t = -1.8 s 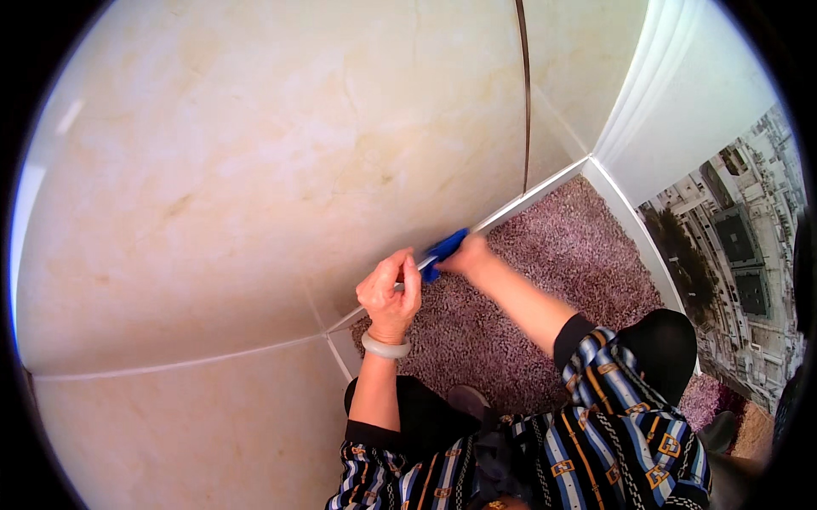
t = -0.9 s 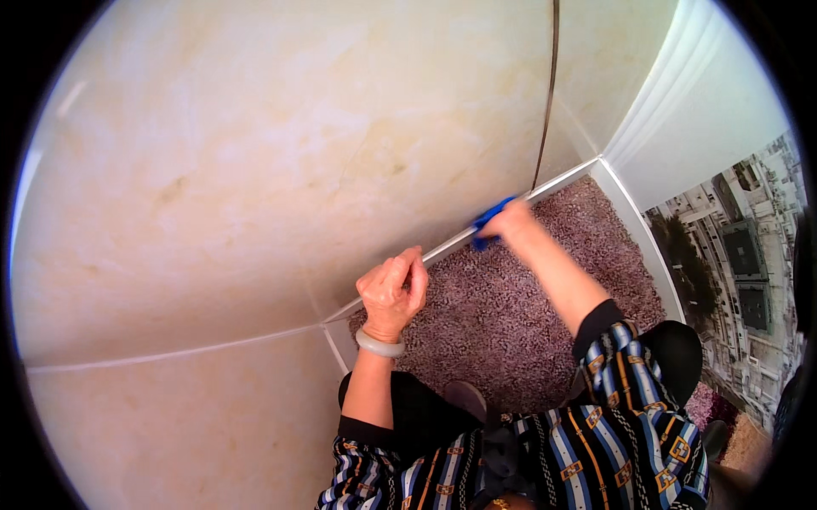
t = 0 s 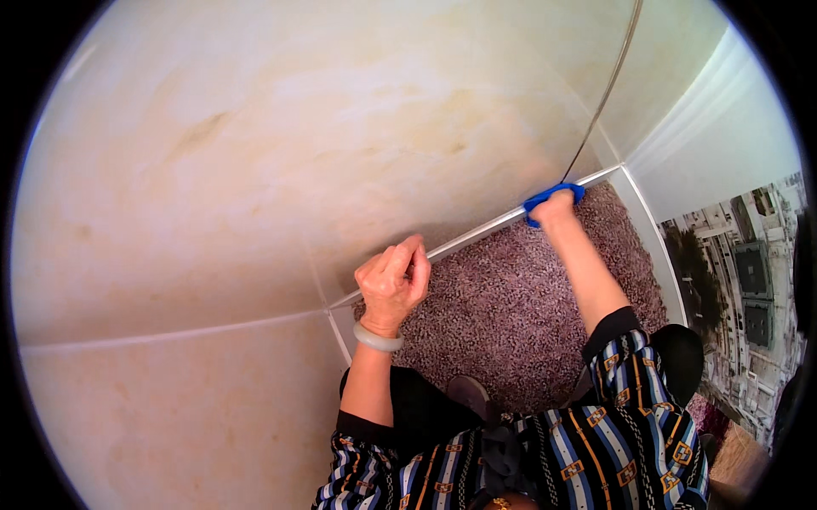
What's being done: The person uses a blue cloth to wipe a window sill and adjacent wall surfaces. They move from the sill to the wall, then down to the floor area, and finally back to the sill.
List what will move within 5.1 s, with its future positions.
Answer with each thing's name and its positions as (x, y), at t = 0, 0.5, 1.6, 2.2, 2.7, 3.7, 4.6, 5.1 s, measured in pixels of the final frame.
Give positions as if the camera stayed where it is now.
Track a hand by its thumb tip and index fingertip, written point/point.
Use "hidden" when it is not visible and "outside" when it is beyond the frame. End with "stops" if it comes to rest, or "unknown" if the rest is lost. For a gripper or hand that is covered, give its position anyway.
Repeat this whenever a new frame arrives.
blue cloth: (551, 198) (489, 222) (452, 231) (471, 228) (510, 214) (491, 234) (440, 253) (393, 281)
left hand: (412, 246)/(418, 240) (422, 249)/(427, 244) (428, 253)/(428, 247) (445, 318)/(438, 313) (493, 307)/(488, 293) (468, 242)/(469, 237) (434, 390)/(423, 374) (348, 402)/(333, 391)
right hand: (553, 174)/(531, 166) (505, 211)/(487, 216) (468, 205)/(452, 201) (478, 201)/(460, 198) (517, 188)/(496, 191) (507, 218)/(492, 217) (445, 244)/(441, 241) (391, 287)/(393, 278)

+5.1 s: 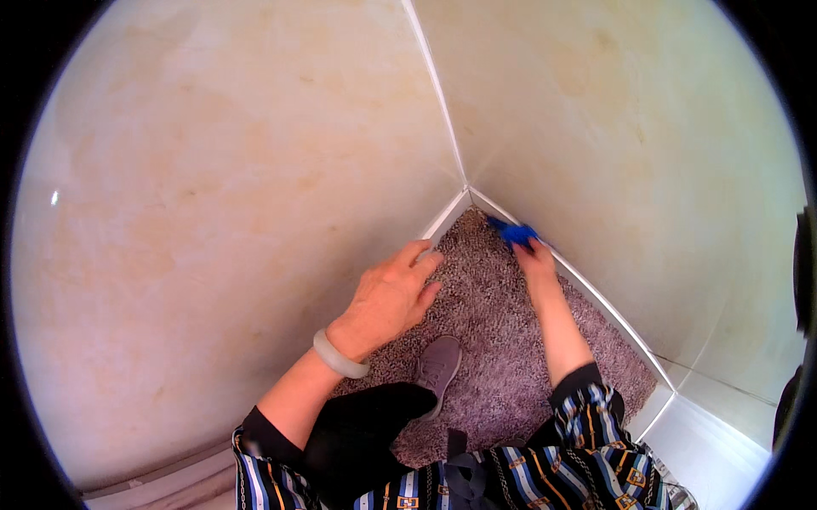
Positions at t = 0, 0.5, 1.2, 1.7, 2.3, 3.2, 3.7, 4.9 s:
blue cloth: (514, 233) (455, 210) (420, 259) (465, 203) (461, 204) (404, 165) (402, 201) (270, 285)
left hand: (437, 284)/(438, 261) (403, 275)/(403, 255) (399, 268)/(397, 251) (401, 270)/(401, 252) (400, 269)/(400, 252) (356, 240)/(351, 227) (342, 237)/(334, 217) (421, 305)/(446, 289)
right hand: (510, 235)/(515, 230) (451, 217)/(463, 204) (404, 279)/(414, 255) (438, 228)/(462, 199) (435, 230)/(452, 202) (390, 197)/(392, 168) (358, 239)/(372, 224) (299, 280)/(265, 274)

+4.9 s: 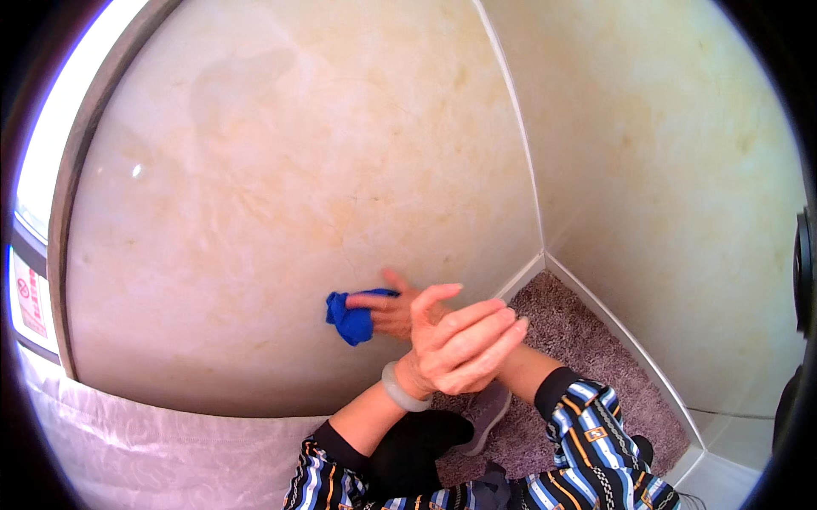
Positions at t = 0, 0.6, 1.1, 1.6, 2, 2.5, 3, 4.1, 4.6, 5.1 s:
blue cloth: (354, 315) (371, 259) outside (546, 85) (281, 162) outside outside outside outside outside
left hand: (497, 340)/(519, 327) (512, 389)/(517, 372) (603, 381)/(610, 361) (594, 400)/(598, 391) (540, 387)/(553, 353) outside/(537, 503) outside/(662, 468) (46, 207)/(42, 201) outside outside
right hand: (380, 315)/(352, 305) (401, 270)/(370, 266) (475, 25)/outside (525, 65)/(557, 88) (305, 170)/(286, 142) (309, 14)/outside unknown

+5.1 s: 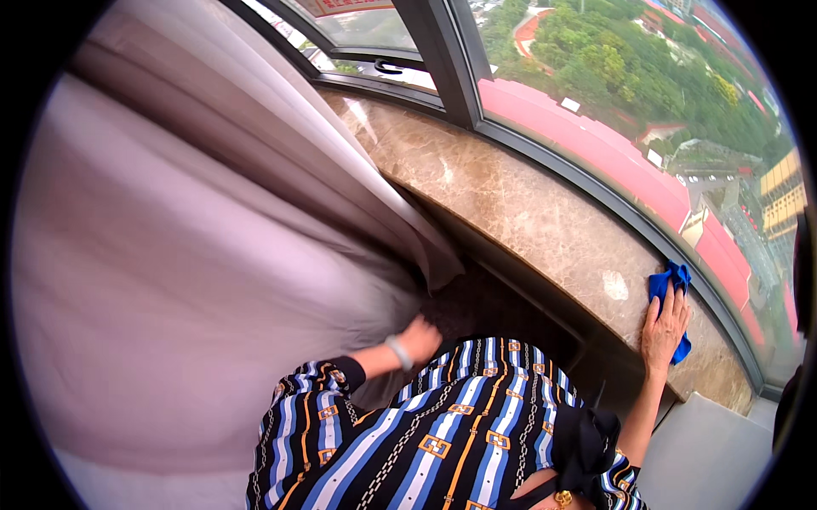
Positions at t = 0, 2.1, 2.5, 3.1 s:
blue cloth: (669, 301) (624, 280) (684, 354) (683, 332)
white curtain: (192, 261) (192, 261) (227, 134) (215, 160)
left hand: (424, 347)/(424, 344) (349, 327)/(353, 325) (388, 198)/(378, 181) (306, 261)/(309, 243)
right hand: (658, 300)/(674, 280) (614, 289)/(642, 273) (672, 328)/(693, 335) (669, 312)/(694, 314)

